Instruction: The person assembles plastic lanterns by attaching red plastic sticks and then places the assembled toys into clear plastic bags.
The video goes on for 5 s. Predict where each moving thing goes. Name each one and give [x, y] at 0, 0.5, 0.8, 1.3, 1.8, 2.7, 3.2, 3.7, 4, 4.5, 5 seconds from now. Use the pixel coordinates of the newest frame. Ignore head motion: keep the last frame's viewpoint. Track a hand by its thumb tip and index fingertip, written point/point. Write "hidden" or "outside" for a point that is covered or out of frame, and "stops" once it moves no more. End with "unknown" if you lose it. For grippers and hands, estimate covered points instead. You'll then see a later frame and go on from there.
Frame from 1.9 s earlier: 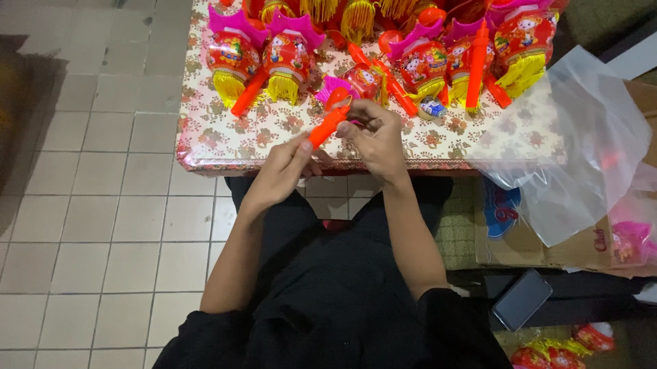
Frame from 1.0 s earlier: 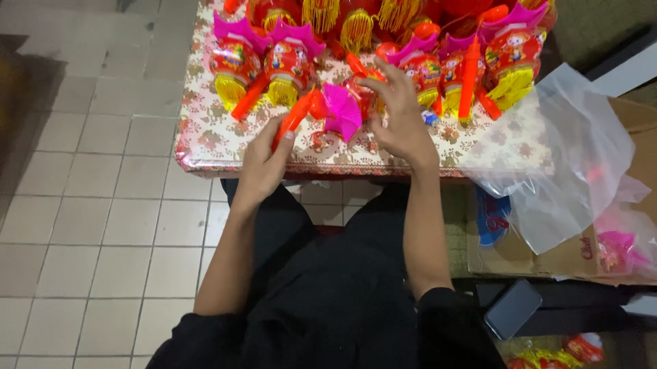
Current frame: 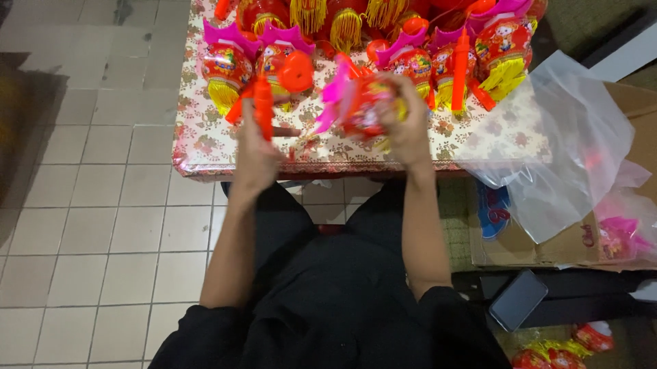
red plastic stick with heart-shaped tip: [263, 108] [250, 116] [253, 126] [269, 125] [246, 134] [253, 140] [259, 144] [258, 142] [262, 137] [234, 125] [285, 142]
red lantern with pink top and yellow tassel: [363, 105] [432, 85] [384, 96] [330, 114] [314, 119] [316, 143] [339, 142] [330, 145] [328, 137] [347, 121] [320, 125]
left hand: [288, 133]/[275, 95] [264, 125]/[252, 102] [253, 116]/[251, 95] [299, 122]/[286, 94] [271, 115]/[248, 97] [279, 164]/[261, 122] [308, 157]/[293, 120] [310, 158]/[272, 103] [312, 146]/[254, 80] [236, 117]/[221, 86] [315, 152]/[263, 83]
right hand: [371, 111]/[374, 77] [451, 92]/[461, 59] [400, 106]/[415, 78] [322, 149]/[364, 98] [314, 151]/[331, 107] [317, 180]/[312, 195] [374, 129]/[367, 107] [365, 127]/[342, 127] [369, 124]/[332, 122] [380, 129]/[372, 96] [325, 156]/[357, 117]

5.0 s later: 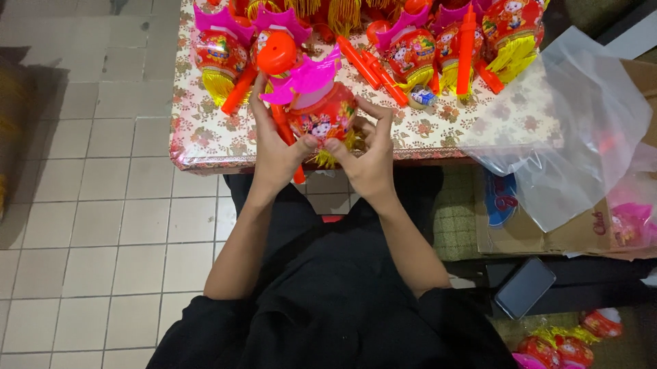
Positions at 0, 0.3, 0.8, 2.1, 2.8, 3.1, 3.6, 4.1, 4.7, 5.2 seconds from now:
red plastic stick with heart-shaped tip: [283, 131] [288, 150] [313, 165] [324, 172] [338, 126] [269, 106] [283, 196] [305, 207] [293, 86] [391, 88]
red lantern with pink top and yellow tassel: [319, 113] [309, 119] [332, 132] [342, 142] [326, 181] [282, 172] [302, 165] [342, 200] [296, 157] [390, 153]
clear plastic bag: [570, 128] [570, 128] [570, 128] hidden [438, 191] [372, 196] [375, 203] [454, 193] [447, 159] [466, 172]
left hand: [314, 141]/[259, 70] [300, 124]/[257, 75] [326, 141]/[290, 84] [328, 153]/[330, 108] [328, 179]/[362, 131] [281, 186]/[315, 133] [290, 191]/[319, 128] [319, 203]/[350, 141] [306, 161]/[353, 129] [356, 133]/[399, 135]
right hand: [325, 146]/[358, 104] [325, 154]/[346, 113] [374, 144]/[373, 132] unknown

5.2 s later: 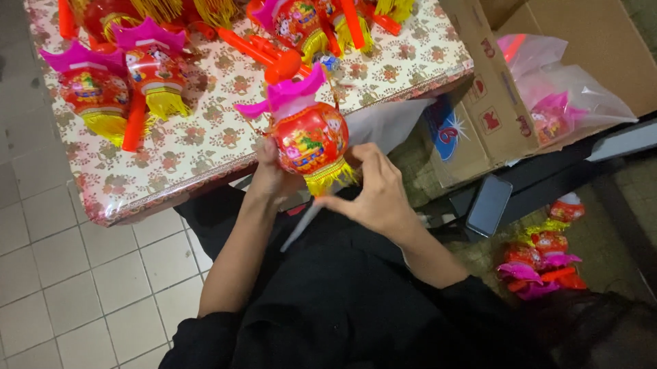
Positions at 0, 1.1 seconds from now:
red plastic stick with heart-shaped tip: [281, 72] [309, 187]
red lantern with pink top and yellow tassel: [309, 137] [268, 229]
clear plastic bag: [370, 138] [325, 182]
left hand: [263, 131]/[313, 116] [264, 230]/[297, 164]
right hand: [315, 198]/[347, 155] [333, 143]/[322, 141]

